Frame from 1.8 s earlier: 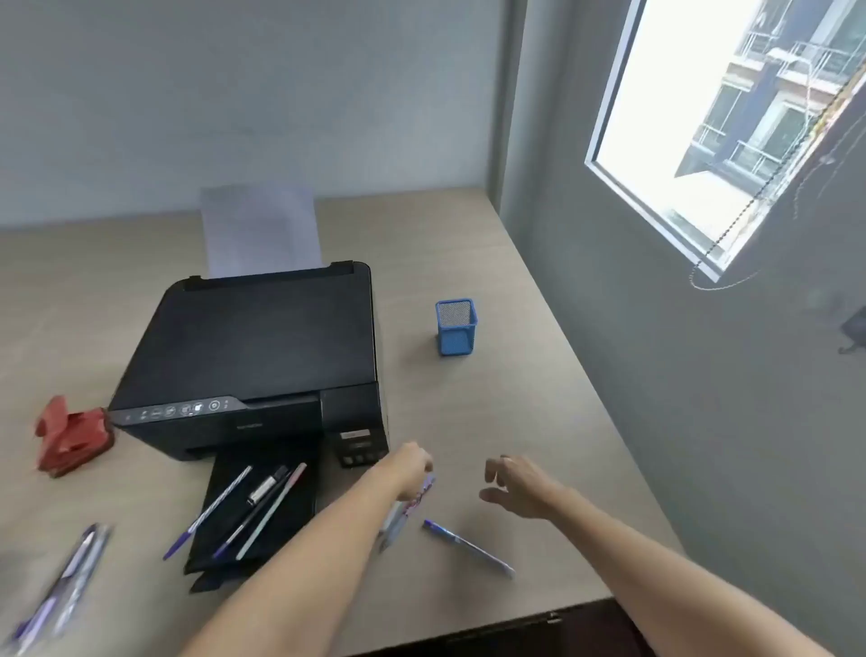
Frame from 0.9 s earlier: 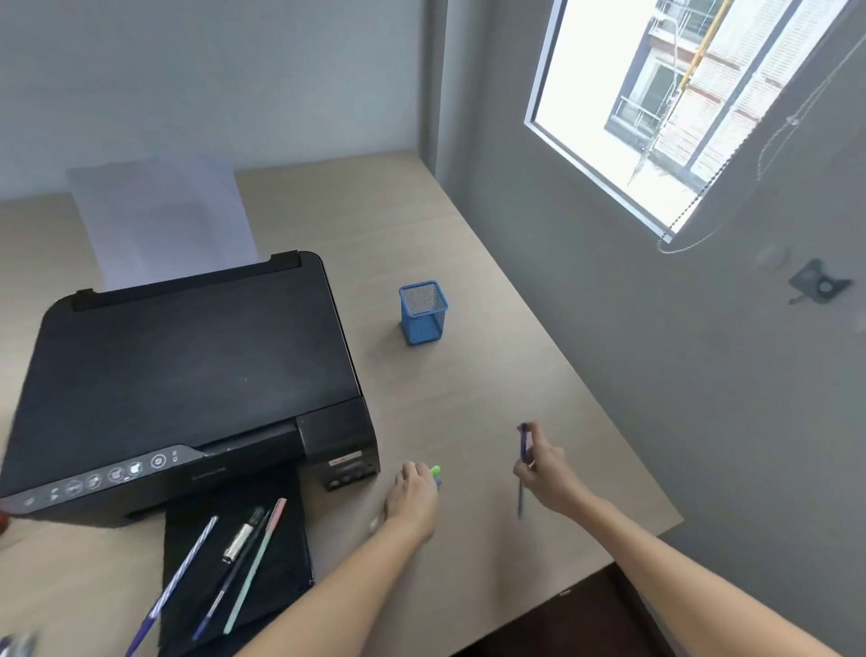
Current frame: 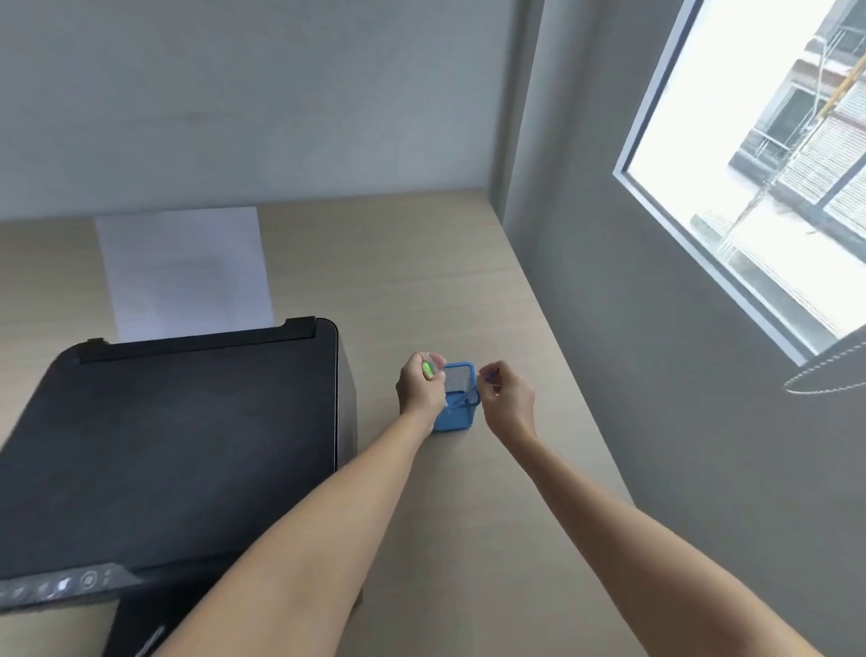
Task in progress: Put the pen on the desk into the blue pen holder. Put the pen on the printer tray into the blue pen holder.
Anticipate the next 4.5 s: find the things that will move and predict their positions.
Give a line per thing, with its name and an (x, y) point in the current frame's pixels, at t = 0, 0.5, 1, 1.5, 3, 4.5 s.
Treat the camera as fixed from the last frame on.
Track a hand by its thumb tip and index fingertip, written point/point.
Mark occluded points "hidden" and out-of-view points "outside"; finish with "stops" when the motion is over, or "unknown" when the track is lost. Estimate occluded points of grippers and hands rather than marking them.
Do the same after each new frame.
bunch of pens with green cap: (432, 379) (435, 391) (439, 402) stops
blue-capped ballpoint pen: (479, 390) (466, 398) (458, 399) stops
bunch of blue pens and black marker: (150, 641) (150, 641) (179, 655) (194, 630) (208, 509) (435, 382)
mint and pink pen: outside outside outside outside (335, 524) (467, 375)
left hand: (432, 374)/(440, 365) (430, 454)/(430, 428) outside outside (167, 572)/(188, 521) (96, 463)/(106, 459)
right hand: (487, 384)/(480, 379) (488, 387)/(487, 372) outside outside (297, 560)/(305, 591) (226, 364)/(215, 363)

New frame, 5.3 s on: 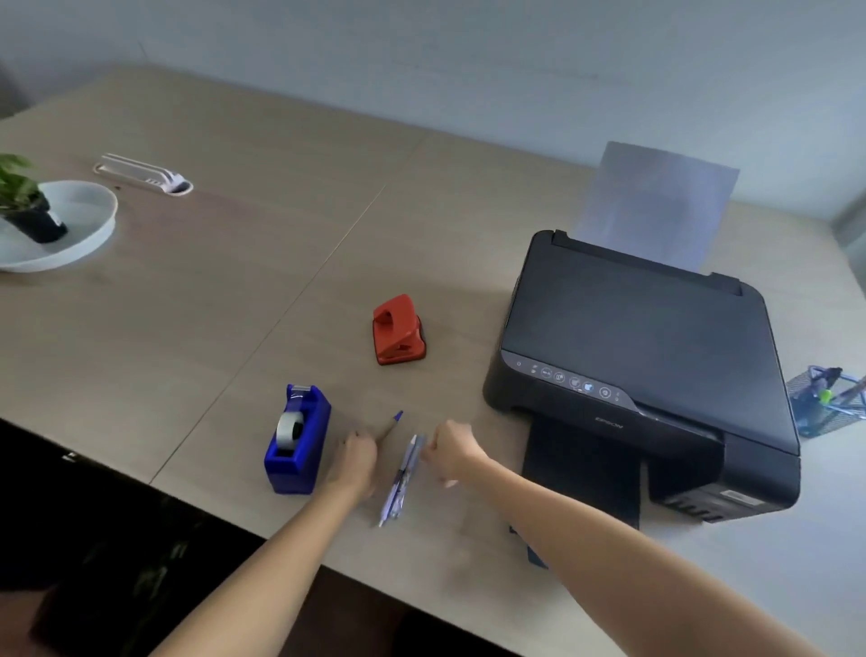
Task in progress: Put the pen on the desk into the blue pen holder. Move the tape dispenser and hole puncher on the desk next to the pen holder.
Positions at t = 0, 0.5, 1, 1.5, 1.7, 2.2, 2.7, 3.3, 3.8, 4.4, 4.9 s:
blue-tipped beige pen: (383, 433) (397, 456) (453, 336) (852, 275) outside outside hidden hidden hidden hidden hidden
bunch of clear pens: (402, 480) (428, 485) (486, 400) outside outside (863, 390) hidden hidden hidden hidden hidden
blue tape dispenser: (298, 440) (298, 440) (298, 440) (298, 440) (298, 440) (298, 440) (298, 440) (298, 440) (300, 433) (341, 347) (760, 328)
red hole puncher: (398, 331) (398, 331) (398, 331) (398, 331) (398, 331) (398, 331) (398, 331) (398, 331) (395, 332) (425, 278) (803, 250)
left hand: (355, 462)/(361, 445) (376, 477)/(376, 469) (437, 350)/(436, 365) (806, 291)/(812, 303) outside/(865, 350) outside/(861, 381) (838, 301)/(818, 292) (380, 352)/(367, 343) (303, 442)/(298, 439) (346, 345)/(311, 344) (737, 325)/(692, 315)
right hand: (434, 460)/(436, 467) (433, 460)/(434, 468) (496, 383)/(502, 378) outside outside outside outside/(862, 319) (490, 269)/(483, 281) (404, 329)/(411, 331) (443, 278)/(446, 271) outside

